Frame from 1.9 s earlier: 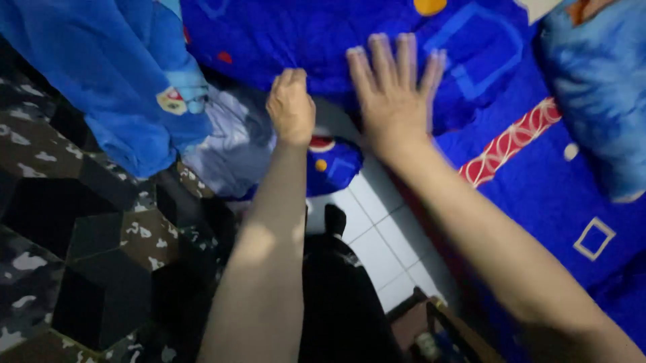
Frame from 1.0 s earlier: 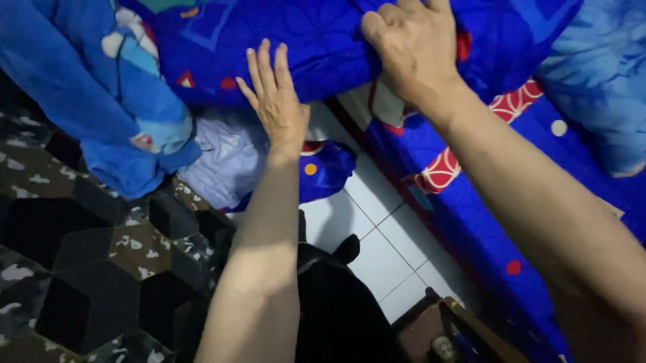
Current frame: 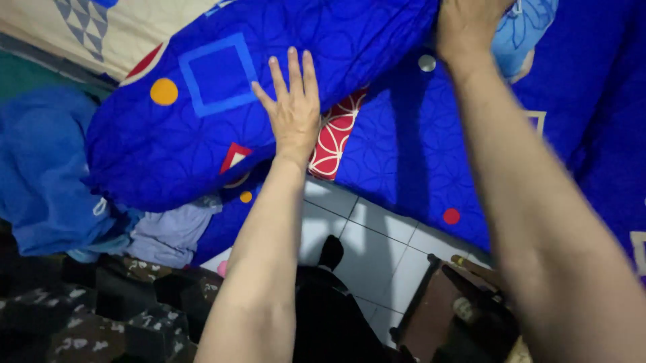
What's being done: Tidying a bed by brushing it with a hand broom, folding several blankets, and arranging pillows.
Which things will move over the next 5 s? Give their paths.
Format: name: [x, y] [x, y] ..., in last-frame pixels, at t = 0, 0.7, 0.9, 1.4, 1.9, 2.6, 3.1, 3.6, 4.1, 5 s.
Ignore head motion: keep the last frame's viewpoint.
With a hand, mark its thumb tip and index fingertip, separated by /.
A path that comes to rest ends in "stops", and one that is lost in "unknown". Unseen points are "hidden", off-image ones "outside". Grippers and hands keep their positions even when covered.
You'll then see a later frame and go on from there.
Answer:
dark blue patterned bolster pillow: [308, 66] [339, 81] [338, 80] outside outside outside outside outside outside hidden
left hand: [304, 96]/[305, 53] [304, 85]/[274, 56] [286, 68]/[285, 54] outside [358, 12]/outside outside outside outside outside [325, 72]/[297, 21]

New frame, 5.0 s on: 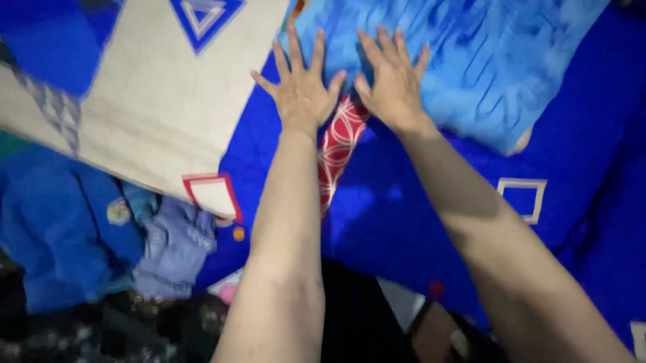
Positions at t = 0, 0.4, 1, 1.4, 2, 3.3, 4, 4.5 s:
blue fleece cartoon blanket: [66, 227] [66, 227] [66, 227] [66, 227] [18, 348] [223, 115] [354, 132] [398, 158]
left hand: [345, 76]/[319, 31] [236, 150]/[196, 121] [62, 279]/[2, 281] [26, 304]/outside [31, 304]/outside [91, 148]/[17, 110] [305, 119]/[236, 39] [429, 117]/[386, 53]
right hand: [358, 79]/[362, 31] [252, 150]/[237, 112] [95, 256]/[60, 237] [50, 281]/[23, 265] [46, 264]/[65, 261] [211, 122]/[194, 94] [412, 147]/[424, 92] [498, 148]/[529, 145]

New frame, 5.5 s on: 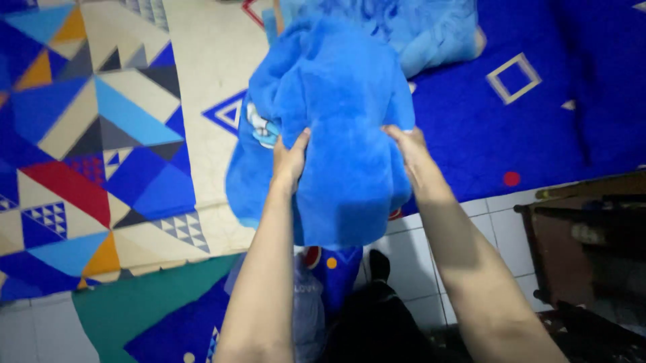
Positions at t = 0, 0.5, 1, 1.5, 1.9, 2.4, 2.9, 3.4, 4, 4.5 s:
blue fleece cartoon blanket: [333, 136] [449, 90] [420, 263] [460, 277] [408, 209] [451, 247] [442, 270] [515, 335] [446, 242] [430, 315]
left hand: [308, 131]/[297, 123] [369, 101]/[354, 88] [403, 31]/[401, 37] [557, 87]/[452, 26] outside [505, 71]/[463, 34] outside unknown
right hand: [383, 128]/[380, 122] [542, 36]/[520, 30] [428, 260]/[556, 138] outside [431, 243]/[520, 145] [538, 302]/[586, 220] [509, 288]/outside outside outside [583, 294]/[627, 291]

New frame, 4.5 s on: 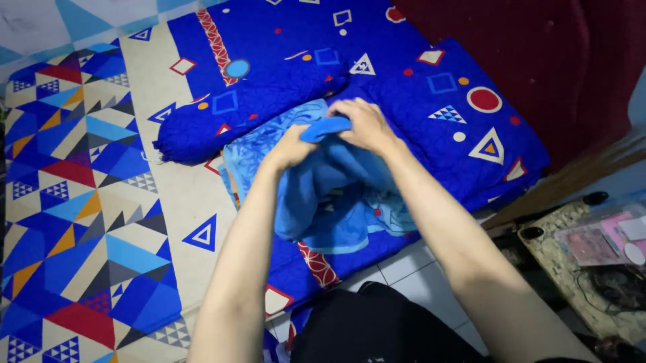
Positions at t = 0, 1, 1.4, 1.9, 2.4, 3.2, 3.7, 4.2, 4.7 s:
blue fleece cartoon blanket: [333, 182] [327, 197] [327, 195] [334, 179] [320, 163] [290, 163] [287, 169] [279, 161] [314, 181]
left hand: [321, 146]/[325, 138] [319, 160]/[334, 152] [314, 126]/[315, 123] [322, 113]/[321, 97] [289, 145]/[274, 106] [233, 79]/[232, 70] [242, 74]/[234, 62] [182, 94]/[174, 86] [310, 150]/[299, 107]
right hand: [336, 128]/[331, 117] [340, 149]/[333, 144] [321, 151]/[314, 143] [328, 116]/[324, 108] [327, 89]/[331, 83] [318, 138]/[315, 127] [286, 168]/[294, 132] [344, 136]/[344, 125] [301, 131]/[300, 122]

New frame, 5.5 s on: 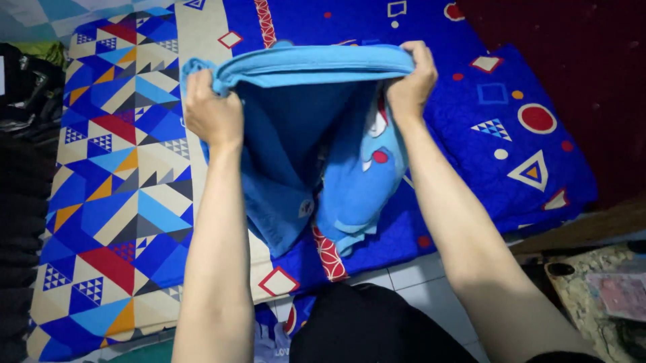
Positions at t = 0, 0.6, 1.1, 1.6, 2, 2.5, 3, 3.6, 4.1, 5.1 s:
blue fleece cartoon blanket: [308, 136] [329, 162] [324, 104] [312, 149] [311, 157] [302, 156] [307, 150] [320, 142] [338, 128] [359, 153]
left hand: [228, 88]/[220, 78] [317, 113]/[316, 93] [243, 16]/outside [294, 128]/[258, 81] [307, 115]/[293, 98] [274, 107]/[256, 93] [292, 102]/[286, 107] [307, 139]/[290, 93] [335, 110]/[284, 78] [328, 135]/[331, 100]
right hand: [394, 62]/[398, 54] [332, 121]/[340, 96] [398, 32]/[405, 6] [343, 86]/[338, 78] [319, 109]/[322, 88] [337, 104]/[344, 90] [309, 112]/[308, 110] [354, 100]/[344, 83] [379, 70]/[369, 48] [365, 113]/[361, 101]

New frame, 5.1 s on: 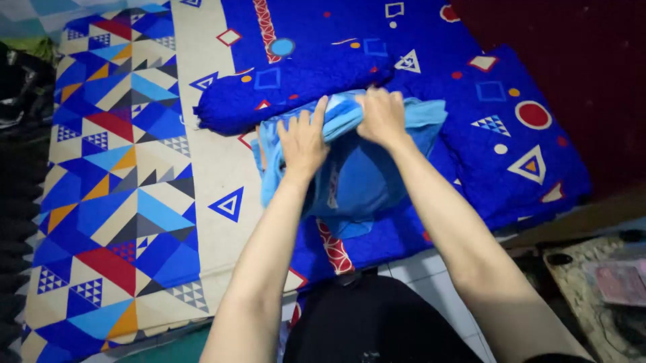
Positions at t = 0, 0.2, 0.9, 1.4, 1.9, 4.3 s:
blue fleece cartoon blanket: [353, 161] [360, 153] [356, 173] [373, 170] [364, 116] [323, 43]
left hand: [323, 143]/[327, 109] [311, 141]/[301, 106] [343, 110]/[347, 101] [346, 162]/[343, 114] [344, 116]/[307, 46] [224, 52]/[230, 21]
right hand: [359, 123]/[355, 110] [373, 94]/[372, 87] [350, 127]/[365, 64] [395, 110]/[390, 103] [412, 24]/[404, 4] outside

